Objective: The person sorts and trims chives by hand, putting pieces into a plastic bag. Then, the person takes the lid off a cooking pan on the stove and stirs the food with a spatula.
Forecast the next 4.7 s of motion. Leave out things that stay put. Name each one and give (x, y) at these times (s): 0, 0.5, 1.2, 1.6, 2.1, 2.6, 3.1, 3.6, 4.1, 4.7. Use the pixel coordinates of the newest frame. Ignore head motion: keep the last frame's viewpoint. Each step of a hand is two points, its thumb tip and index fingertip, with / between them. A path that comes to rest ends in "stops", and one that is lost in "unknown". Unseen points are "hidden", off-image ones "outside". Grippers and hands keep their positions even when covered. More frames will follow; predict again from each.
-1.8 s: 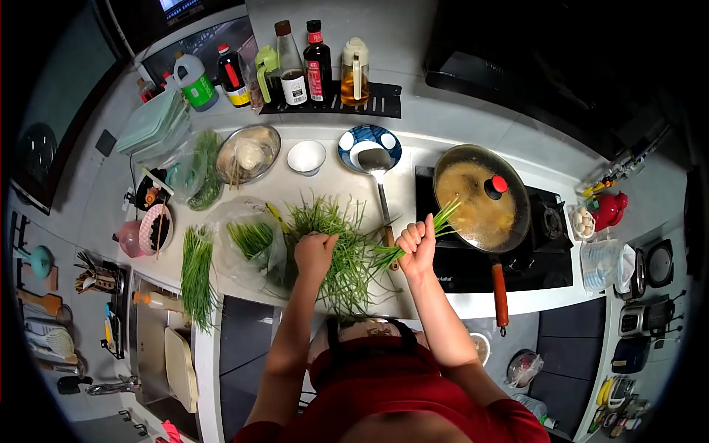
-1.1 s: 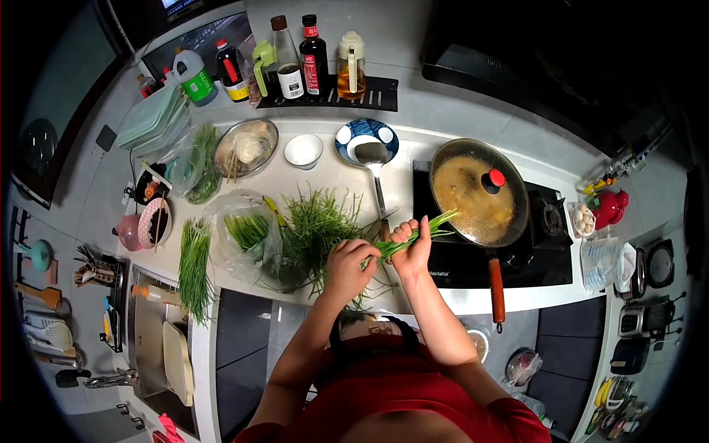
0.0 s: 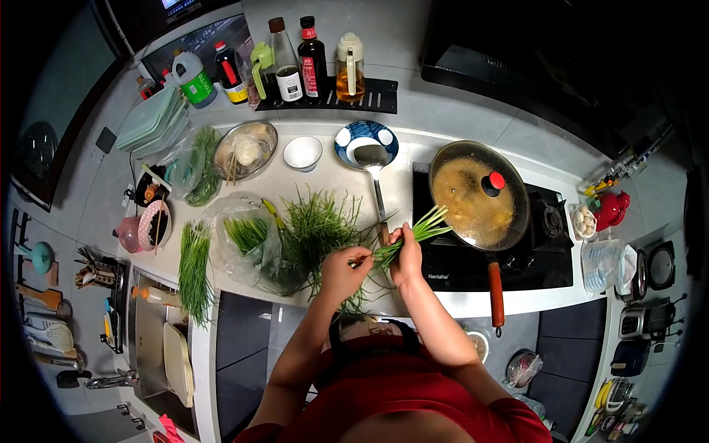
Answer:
bunch of green chives: (405, 240) (398, 244) (396, 244) (371, 236) (249, 238) (180, 257) hidden hidden hidden hidden
glass lid with red knob: (481, 194) (481, 194) (481, 194) (481, 194) (481, 194) (481, 194) (481, 194) (481, 194) (485, 192) (421, 179)
left hand: (370, 259)/(368, 255) (361, 242)/(364, 241) (349, 241)/(345, 236) (356, 252)/(354, 237) (243, 259)/(246, 244) (183, 263)/(177, 255) (190, 249)/(187, 241) (347, 232)/(350, 222) (498, 192)/(498, 174) (435, 169)/(429, 150)
right hand: (406, 224)/(397, 235) (392, 229)/(389, 241) (399, 222)/(391, 234) (371, 224)/(352, 221) (240, 236)/(239, 240) (187, 245)/(193, 237) (214, 246)/(219, 234) (382, 225)/(381, 220) (509, 214)/(507, 211) (489, 208)/(487, 201)

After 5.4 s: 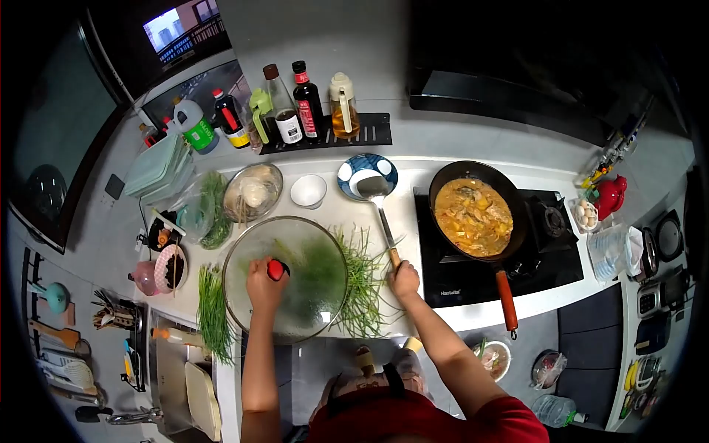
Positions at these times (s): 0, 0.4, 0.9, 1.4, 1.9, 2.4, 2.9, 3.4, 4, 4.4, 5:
glass lid with red knob: (285, 276) (308, 272) (373, 275) (400, 302) (398, 309) (396, 308) (392, 298) (392, 294) (398, 285) (400, 266) (410, 252)
metal spatula with wooden handle: (385, 226) (403, 226) (498, 256) (503, 256) (501, 252) (497, 249) (495, 248) (508, 251) (506, 264) (527, 231) (523, 230)
left hand: (283, 273)/(272, 259) (309, 269)/(300, 252) (376, 275)/(368, 258) (408, 302)/(395, 290) (407, 310)/(393, 297) (404, 308)/(389, 297) (400, 300)/(386, 287) (401, 294)/(387, 281) (405, 284)/(392, 270) (407, 262)/(395, 247) (418, 247)/(406, 232)
right hand: (395, 273)/(401, 267) (408, 279)/(420, 268) (512, 303)/(509, 296) (534, 287)/(527, 285) (531, 283)/(525, 279) (525, 283)/(519, 280) (521, 283)/(515, 282) (538, 286)/(531, 282) (531, 290)/(530, 279) (546, 271)/(548, 258) (544, 260)/(544, 250)

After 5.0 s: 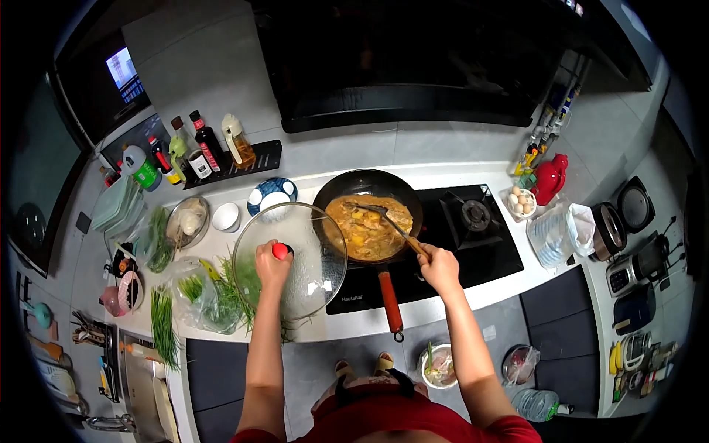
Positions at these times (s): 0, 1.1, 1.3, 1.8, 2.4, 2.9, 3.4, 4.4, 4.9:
glass lid with red knob: (289, 260) (278, 266) (277, 265) (283, 269) (279, 272) (278, 275) (282, 276) (279, 284) (284, 282)
metal spatula with wooden handle: (397, 228) (406, 262) (393, 251) (403, 247) (406, 247) (386, 244) (395, 224) (387, 249) (389, 243)
left hand: (287, 255)/(275, 243) (275, 260)/(262, 247) (273, 259)/(261, 247) (278, 263)/(266, 250) (274, 265)/(263, 254) (272, 270)/(260, 259) (275, 271)/(263, 260) (272, 281)/(258, 271) (277, 280)/(264, 270)
right hand: (422, 256)/(422, 245) (436, 291)/(436, 283) (419, 286)/(421, 280) (428, 278)/(431, 270) (438, 281)/(439, 269) (419, 269)/(415, 260) (415, 252)/(415, 240) (419, 267)/(429, 264) (413, 282)/(419, 268)

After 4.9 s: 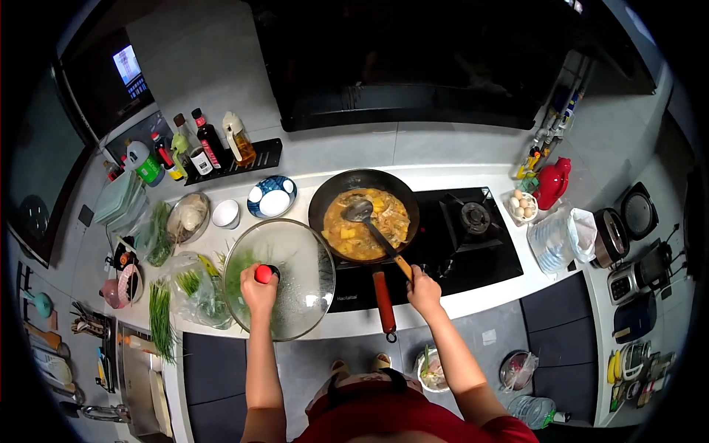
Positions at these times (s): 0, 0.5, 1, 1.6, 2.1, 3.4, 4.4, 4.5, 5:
glass lid with red knob: (278, 279) (272, 284) (274, 283) (272, 282) (266, 284) (281, 275) (366, 215) stops
metal spatula with wooden handle: (384, 244) (404, 243) (428, 267) (412, 269) (376, 259) (387, 236) (409, 238) stops
left hand: (271, 277)/(258, 266) (264, 281)/(253, 269) (267, 279)/(256, 268) (265, 279)/(253, 266) (260, 281)/(248, 269) (275, 269)/(263, 257) (370, 203)/(363, 191) (373, 202)/(366, 189) (377, 203)/(367, 187)
right hand: (407, 283)/(414, 270) (416, 280)/(420, 279) (463, 304)/(466, 286) (453, 301)/(454, 292) (417, 288)/(412, 288) (412, 275)/(414, 258) (426, 276)/(432, 257) stops

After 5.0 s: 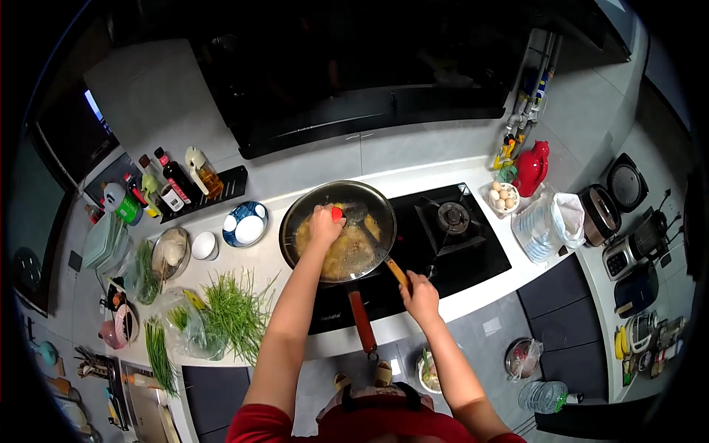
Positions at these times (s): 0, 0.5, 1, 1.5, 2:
glass lid with red knob: (338, 230) (337, 233) (336, 235) (338, 236) (400, 213)
metal spatula with wooden handle: (381, 250) (378, 254) (383, 261) (386, 260) (443, 247)
black wok with red-brown handle: (338, 234) (338, 234) (338, 236) (342, 236) (394, 216)
left hand: (344, 221)/(332, 206) (337, 226)/(323, 214) (368, 309)/(373, 313) (375, 312)/(378, 315) (424, 297)/(424, 302)
right hand: (404, 287)/(409, 272) (397, 290)/(401, 277) (351, 332)/(354, 324) (359, 331)/(360, 330) (406, 314)/(406, 311)

